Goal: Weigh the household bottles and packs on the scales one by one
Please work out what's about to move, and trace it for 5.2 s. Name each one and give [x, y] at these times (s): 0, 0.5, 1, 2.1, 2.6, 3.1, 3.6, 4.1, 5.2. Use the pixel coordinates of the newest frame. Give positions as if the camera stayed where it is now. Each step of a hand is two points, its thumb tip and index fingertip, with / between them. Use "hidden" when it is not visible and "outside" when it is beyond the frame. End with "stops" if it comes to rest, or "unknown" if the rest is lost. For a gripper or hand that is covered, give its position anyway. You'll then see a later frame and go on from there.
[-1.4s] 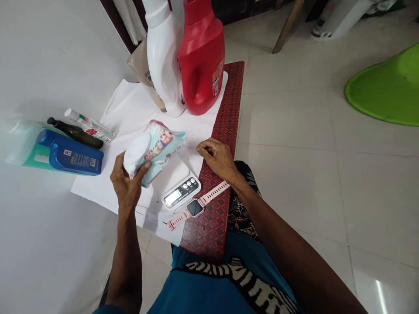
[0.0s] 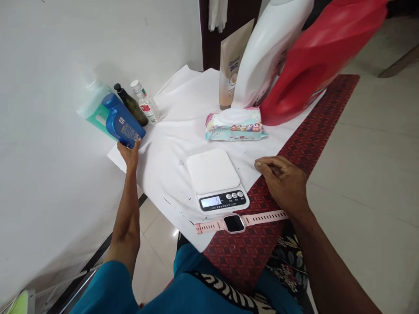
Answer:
blue plastic oil bottle: [122, 123] [128, 135] [151, 138] [214, 135] [213, 130] [223, 90] [270, 108] [284, 113] [288, 120]
translucent jug of green detergent: [96, 106] [96, 106] [96, 106] [96, 106] [96, 106] [96, 106] [96, 106] [96, 106] [108, 121]
left hand: [138, 140]/[124, 139] [138, 147]/[129, 145] [171, 166]/[160, 163] [220, 169]/[196, 153] [215, 152]/[195, 141] [225, 108]/[206, 100] [266, 128]/[244, 116] [292, 134]/[263, 122] [121, 128]/[106, 130]
right hand: [256, 162]/[255, 165] [258, 161]/[255, 165] [260, 161]/[256, 166] [265, 160]/[261, 165] [265, 159]/[260, 165] [268, 158]/[262, 164] [287, 150]/[285, 142] [275, 155]/[299, 132] [260, 159]/[284, 145]

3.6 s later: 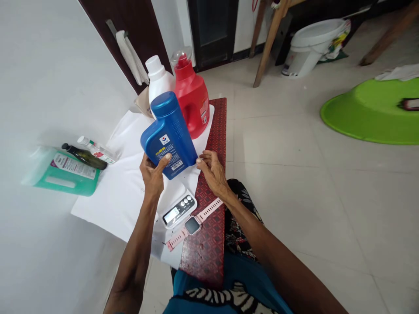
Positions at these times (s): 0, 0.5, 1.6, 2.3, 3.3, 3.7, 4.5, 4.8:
blue plastic oil bottle: [169, 140] [185, 138] [188, 141] stops
translucent jug of green detergent: [64, 172] [64, 172] [60, 181] [50, 200] [106, 190] [114, 177] [106, 153] [124, 137]
left hand: [170, 153]/[161, 147] [191, 149]/[180, 145] [81, 181]/[65, 188] [57, 197]/[65, 212] [120, 194]/[130, 205] [136, 195]/[129, 199] [106, 153]/[107, 174] [111, 140]/[118, 153]
right hand: [196, 159]/[200, 152] [193, 164]/[203, 144] [191, 168]/[205, 153] [192, 168]/[201, 153] [196, 170]/[204, 154] [196, 170]/[203, 153] [197, 166]/[204, 153] [196, 166]/[205, 152]

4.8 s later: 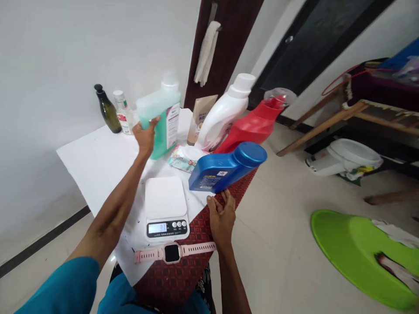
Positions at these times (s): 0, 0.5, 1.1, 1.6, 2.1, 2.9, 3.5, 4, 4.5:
translucent jug of green detergent: [161, 118] [177, 105] stops
small clear bottle with white cap: [124, 113] [124, 113] [125, 111] [143, 160] [166, 185] [148, 142] [168, 136] stops
left hand: [147, 112]/[143, 128] [143, 110]/[133, 111] [134, 118]/[122, 115] [154, 181]/[145, 159] [173, 209]/[164, 173] [156, 157]/[144, 150] [157, 145]/[147, 133] [117, 115]/[101, 105] [123, 121]/[112, 119]

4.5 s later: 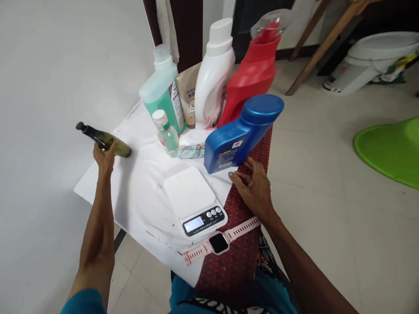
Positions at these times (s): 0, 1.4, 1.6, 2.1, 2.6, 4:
small clear bottle with white cap: [166, 133] [166, 133] [166, 133] [166, 133] [166, 133] [170, 162]
dark olive pump bottle: [106, 140] [186, 180] [167, 176] [143, 131] [146, 126] [151, 134]
left hand: [119, 138]/[109, 141] [198, 204]/[182, 184] [181, 192]/[167, 181] [156, 141]/[144, 139] [156, 139]/[148, 132] [186, 174]/[160, 164]
right hand: [227, 171]/[241, 154] [230, 170]/[241, 153] [231, 170]/[241, 154] [248, 162]/[251, 151] [252, 153]/[257, 157] [265, 154]/[267, 153]

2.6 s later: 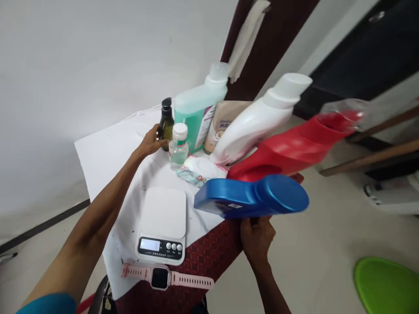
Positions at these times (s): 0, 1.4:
small clear bottle with white cap: [179, 147] [163, 176]
dark olive pump bottle: [166, 125] [159, 144]
left hand: [167, 142]/[165, 130] [169, 197]/[154, 171]
right hand: [245, 211]/[247, 217] [256, 223]/[258, 222]

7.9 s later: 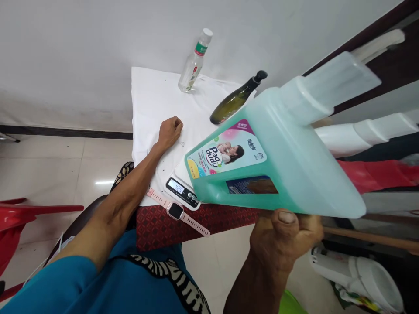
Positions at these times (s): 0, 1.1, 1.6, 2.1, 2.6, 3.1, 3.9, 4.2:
translucent jug of green detergent: [268, 153] [171, 41] [178, 38] stops
dark olive pump bottle: [236, 100] [236, 100] [236, 100] [229, 102] [243, 128] [224, 159] [220, 157] [210, 104]
right hand: [273, 203]/[272, 197] [177, 13]/[179, 38] [177, 26]/[189, 37] [244, 75]/[256, 76] [272, 98]/[264, 102] [236, 142]/[235, 139] [216, 150]/[229, 138] [215, 86]/[222, 87]

